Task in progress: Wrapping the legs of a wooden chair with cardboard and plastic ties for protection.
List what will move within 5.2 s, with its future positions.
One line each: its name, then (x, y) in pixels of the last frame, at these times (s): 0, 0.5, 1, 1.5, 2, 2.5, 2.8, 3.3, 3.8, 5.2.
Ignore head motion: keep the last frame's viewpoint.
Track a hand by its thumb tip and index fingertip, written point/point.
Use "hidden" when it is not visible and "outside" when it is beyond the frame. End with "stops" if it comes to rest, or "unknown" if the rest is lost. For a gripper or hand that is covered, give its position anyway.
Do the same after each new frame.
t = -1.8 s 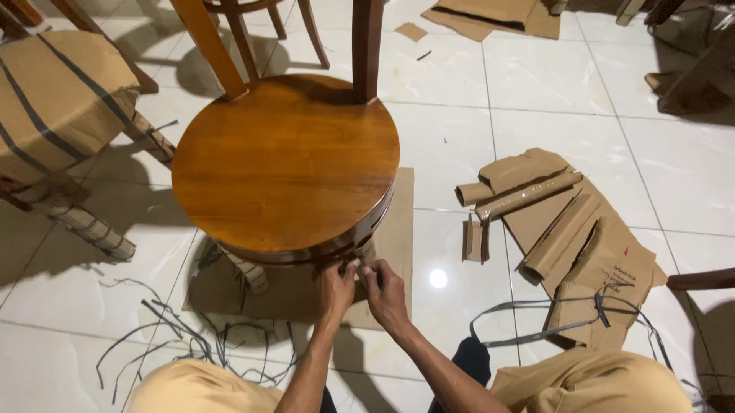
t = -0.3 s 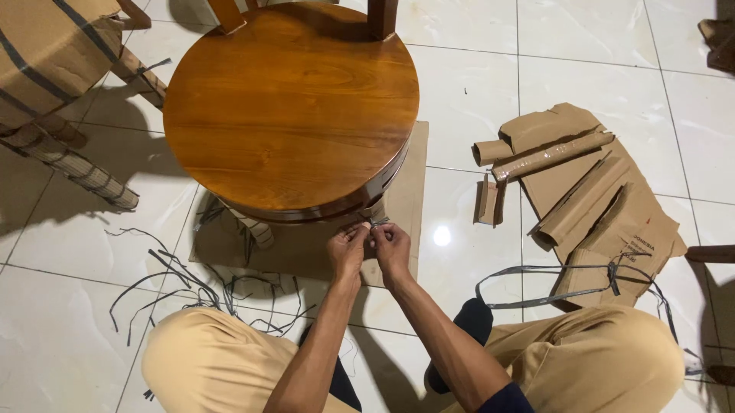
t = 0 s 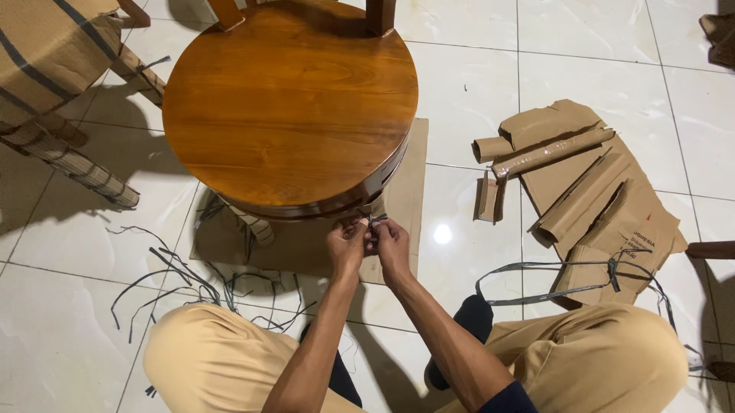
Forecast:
dark grey plastic tie: hidden hidden hidden hidden (298, 285) (352, 267) (418, 254) (392, 228) (369, 230) (359, 244)
left hand: (366, 223)/(361, 222) (369, 225)/(366, 219) (348, 225)/(346, 223) (337, 277)/(325, 268) (322, 289)/(300, 288) (349, 256)/(353, 248) (355, 241)/(345, 231) (369, 220)/(362, 222) (350, 234)/(348, 239) (356, 253)/(356, 246)
right hand: (374, 222)/(369, 227) (375, 215)/(371, 227) (393, 207)/(387, 212) (387, 285)/(390, 274) (383, 290)/(384, 278) (355, 259)/(351, 261) (427, 232)/(422, 231) (384, 217)/(374, 198) (373, 230)/(371, 197) (367, 243)/(368, 241)

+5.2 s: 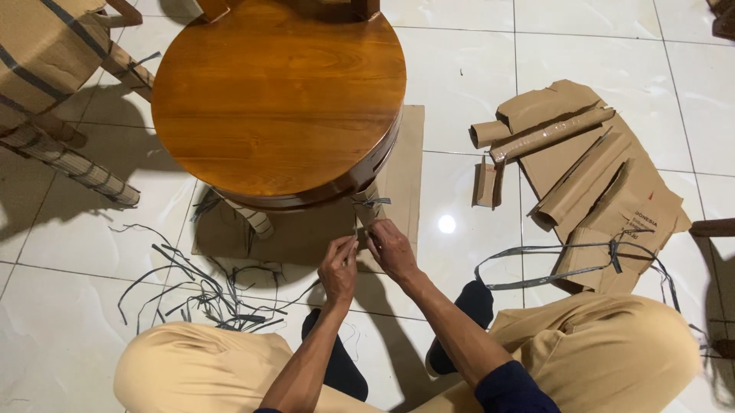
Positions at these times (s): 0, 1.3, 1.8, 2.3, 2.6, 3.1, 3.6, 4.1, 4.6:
dark grey plastic tie: (359, 236) (366, 229) (367, 227) (367, 233) (364, 223) (369, 223) (370, 218) (377, 214) (378, 210)
left hand: (357, 246)/(356, 239) (363, 233)/(364, 229) (365, 226)/(369, 237) (368, 224)/(366, 233) (351, 226)/(350, 230) (342, 224)/(344, 225) (333, 232)/(332, 228) (364, 226)/(366, 237) (370, 220)/(373, 224)
right hand: (367, 236)/(368, 234) (377, 237)/(369, 232) (374, 236)/(367, 234) (369, 236)/(365, 233) (373, 226)/(372, 225) (387, 221)/(381, 226) (395, 205)/(388, 213) (394, 196)/(390, 204) (392, 207)/(389, 211)

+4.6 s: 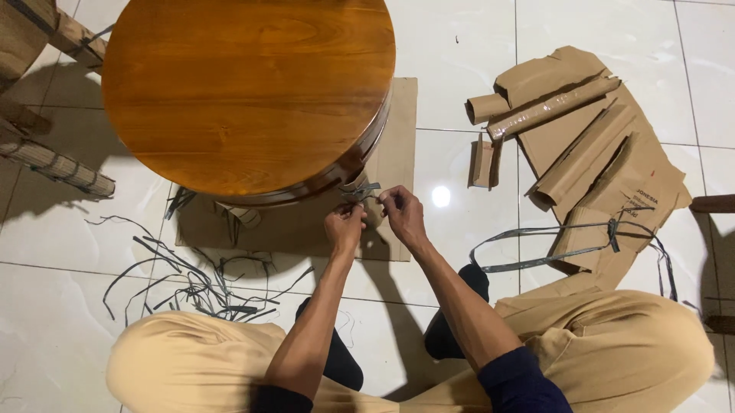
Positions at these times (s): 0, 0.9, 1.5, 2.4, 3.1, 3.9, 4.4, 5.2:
dark grey plastic tie: (369, 198) (367, 208) (362, 207) stops
right hand: (382, 196)/(380, 200) (369, 209)/(365, 206) (365, 204)/(365, 204) (366, 209)/(362, 206) (364, 216)/(360, 204) (361, 216)/(356, 208) (362, 212)/(359, 209) (361, 208)/(362, 214)

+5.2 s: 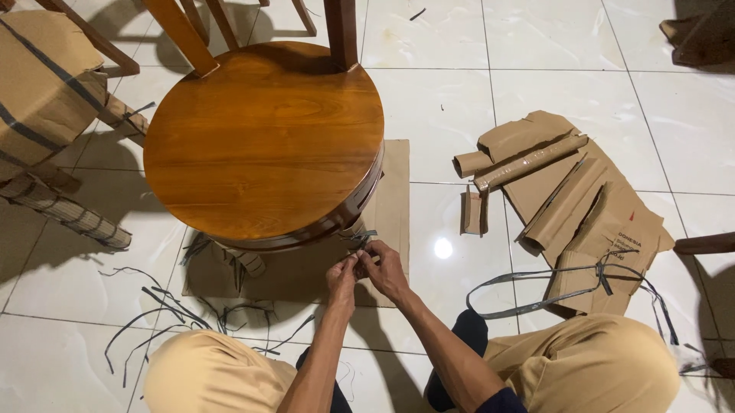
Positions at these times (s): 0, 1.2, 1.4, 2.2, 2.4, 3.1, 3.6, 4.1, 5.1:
dark grey plastic tie: (358, 254) (377, 233) stops
thin dark plastic tie: hidden hidden hidden hidden hidden hidden hidden (164, 326) (390, 342)
left hand: (359, 255)/(359, 259) (310, 312)/(295, 312) (302, 316)/(287, 315) (274, 333)/(256, 348) (267, 331)/(255, 335) (281, 313)/(275, 316) (261, 309)/(260, 307) (167, 316)/(171, 315) (292, 308)/(297, 307)
right hand: (360, 251)/(361, 257) (385, 297)/(385, 295) (381, 298)/(385, 290) (376, 301)/(383, 288) (375, 301)/(383, 287) (376, 300)/(383, 287) (375, 297)/(381, 287) (376, 289)/(376, 282) (364, 303)/(362, 309)

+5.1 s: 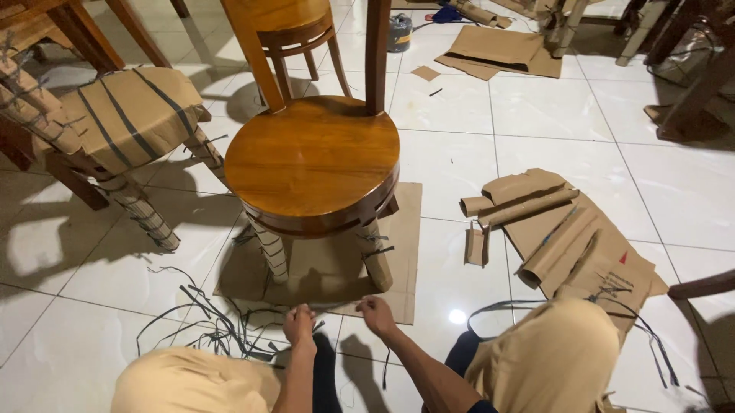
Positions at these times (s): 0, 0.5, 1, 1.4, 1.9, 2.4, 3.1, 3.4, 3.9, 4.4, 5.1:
thin dark plastic tie: (382, 344) (419, 284) (384, 268) (387, 270) (399, 273) (397, 271) (380, 271) (381, 269) (379, 275) (380, 280) (378, 261)
left hand: (301, 306)/(306, 308) (377, 294)/(362, 280) (378, 276)/(373, 274) (379, 279)/(375, 294) (363, 263)/(367, 268) (367, 260)/(368, 267) (361, 280)/(365, 282) (357, 278)/(354, 280) (358, 274)/(362, 270) (361, 277)/(367, 278) (365, 259)/(374, 265)
right hand: (363, 305)/(361, 312) (418, 294)/(415, 294) (390, 251)/(384, 238) (394, 257)/(378, 248) (387, 263)/(375, 247) (389, 261)/(375, 242) (395, 254)/(390, 251) (396, 258)/(394, 259) (391, 263)/(388, 268) (395, 255)/(390, 263) (384, 256)/(381, 259)

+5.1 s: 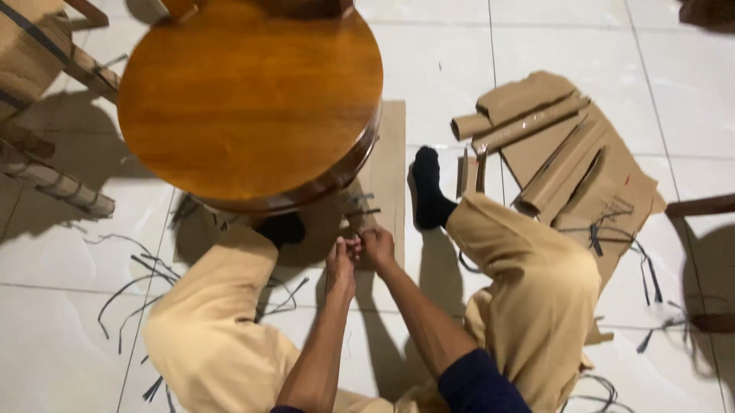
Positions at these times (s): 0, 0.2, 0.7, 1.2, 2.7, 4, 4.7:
thin dark plastic tie: (355, 237) (355, 236) (358, 235) (361, 240) (361, 235) (361, 240) (371, 237)
left hand: (339, 238)/(351, 244) (341, 241)/(356, 244) (357, 239)/(358, 239) (356, 240)/(355, 237) (359, 233)/(358, 240) (349, 239)/(353, 241) (345, 251)/(341, 248)
right hand: (362, 231)/(358, 233) (359, 225)/(358, 225) (364, 227)/(363, 226) (365, 233)/(364, 234) (364, 233)/(362, 235) (368, 238)/(365, 236) (390, 221)/(390, 227)

